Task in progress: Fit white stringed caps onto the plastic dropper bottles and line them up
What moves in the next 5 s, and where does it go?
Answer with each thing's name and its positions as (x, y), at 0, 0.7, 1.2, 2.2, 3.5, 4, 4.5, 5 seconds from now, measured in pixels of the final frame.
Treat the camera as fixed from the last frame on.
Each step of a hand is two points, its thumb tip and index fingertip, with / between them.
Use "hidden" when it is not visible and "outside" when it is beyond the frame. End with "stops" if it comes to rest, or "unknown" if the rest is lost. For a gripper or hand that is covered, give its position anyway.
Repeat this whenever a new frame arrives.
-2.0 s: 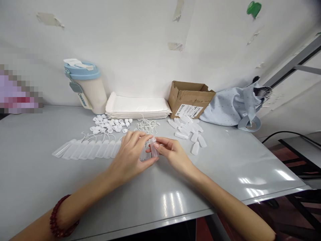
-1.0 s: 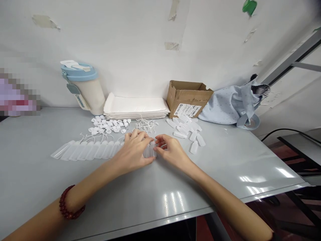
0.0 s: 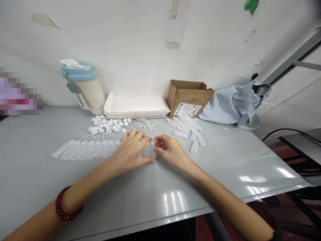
translucent plastic dropper bottle: hidden hidden hidden (177, 125) (151, 139) (154, 141) (156, 144) (156, 145)
white stringed cap: hidden hidden hidden (141, 120) (146, 138) (152, 135) (155, 136) (155, 137)
left hand: (155, 160)/(152, 142) (156, 160)/(153, 142) (148, 138)/(144, 131) (135, 122)/(139, 121) (145, 140)/(148, 138) (146, 146)/(152, 142) (153, 152)/(155, 136) (156, 153)/(157, 140)
right hand: (155, 148)/(153, 139) (156, 147)/(154, 138) (177, 133)/(172, 127) (174, 125)/(175, 122) (151, 144)/(155, 137) (150, 146)/(151, 134) (151, 143)/(156, 137) (151, 142)/(157, 139)

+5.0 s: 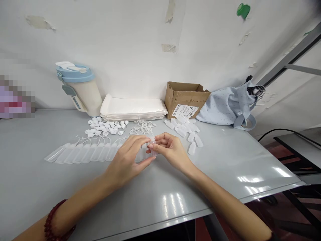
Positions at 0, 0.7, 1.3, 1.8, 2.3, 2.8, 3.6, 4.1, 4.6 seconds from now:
translucent plastic dropper bottle: (153, 147) (157, 150) (156, 151) (157, 151) (157, 150) (160, 150) (160, 149) (158, 149) (157, 149)
white stringed cap: (152, 139) (155, 142) (154, 143) (154, 143) (156, 143) (158, 143) (158, 142) (156, 142) (155, 142)
left hand: (153, 155)/(154, 142) (157, 155)/(156, 145) (156, 156)/(155, 146) (155, 156)/(155, 146) (156, 156)/(155, 146) (156, 157)/(155, 145) (155, 157)/(155, 144) (154, 155)/(153, 136) (154, 155)/(153, 136)
right hand: (149, 144)/(155, 141) (160, 143)/(161, 151) (160, 145)/(159, 153) (160, 145)/(158, 151) (161, 144)/(157, 148) (161, 144)/(159, 143) (163, 162)/(156, 141) (159, 160)/(154, 142) (157, 160)/(154, 143)

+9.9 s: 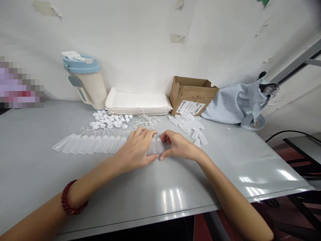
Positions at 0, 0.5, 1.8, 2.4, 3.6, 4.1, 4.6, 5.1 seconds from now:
translucent plastic dropper bottle: hidden hidden (172, 123) (150, 137) (153, 139) (160, 139) (167, 144) (165, 145)
white stringed cap: hidden hidden (143, 112) (144, 132) (152, 130) (159, 129) (166, 136) (165, 137)
left hand: (156, 154)/(156, 135) (151, 134)/(149, 128) (144, 112)/(143, 113) (142, 130)/(143, 129) (150, 136)/(151, 133) (162, 146)/(161, 128) (169, 149)/(167, 138) (167, 150)/(165, 140)
right hand: (159, 161)/(162, 142) (171, 146)/(175, 136) (172, 130)/(173, 123) (154, 143)/(151, 136) (152, 144)/(153, 134) (161, 139)/(159, 133) (170, 136)/(173, 145) (170, 139)/(173, 146)

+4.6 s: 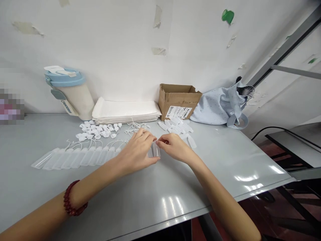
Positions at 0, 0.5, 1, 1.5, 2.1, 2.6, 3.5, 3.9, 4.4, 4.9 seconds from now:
right hand: (159, 142)/(162, 150) (159, 145)/(162, 152) (158, 146)/(161, 153) (157, 147)/(157, 152) (159, 147)/(161, 152) (159, 146)/(159, 153) (158, 147)/(158, 153) (158, 146)/(159, 152) (161, 144)/(158, 150) (160, 146)/(160, 143)

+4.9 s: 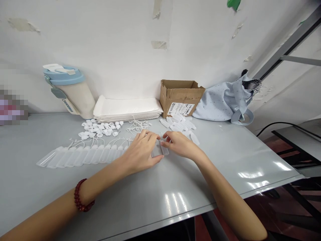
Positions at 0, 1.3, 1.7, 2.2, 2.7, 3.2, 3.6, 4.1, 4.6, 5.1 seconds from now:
translucent plastic dropper bottle: (165, 149) (156, 151) (156, 151) (156, 151) (156, 151) (156, 151) (156, 151) (156, 151) (156, 151) hidden
white stringed cap: (162, 141) (156, 143) (156, 143) (156, 143) (156, 143) (156, 143) (156, 143) (156, 143) hidden hidden
translucent plastic dropper bottle: hidden hidden hidden hidden hidden (163, 122) (163, 122) (163, 124) (145, 136) (142, 141)
white stringed cap: hidden hidden hidden hidden hidden hidden (122, 124) (128, 131) (130, 132) (137, 137)
left hand: (162, 155)/(161, 142) (159, 192)/(161, 187) (159, 190)/(162, 185) (144, 161)/(148, 159) (125, 136)/(131, 133) (122, 130)/(129, 126) (120, 127)/(124, 121) (128, 132)/(128, 132) (130, 134)/(130, 133) (135, 141)/(138, 138)
right hand: (162, 143)/(163, 140) (157, 160)/(154, 143) (157, 162)/(154, 142) (160, 147)/(162, 134) (171, 130)/(168, 127) (166, 128)/(162, 127) (168, 128)/(162, 127) (169, 128)/(163, 128) (149, 139)/(150, 134) (144, 146)/(144, 134)

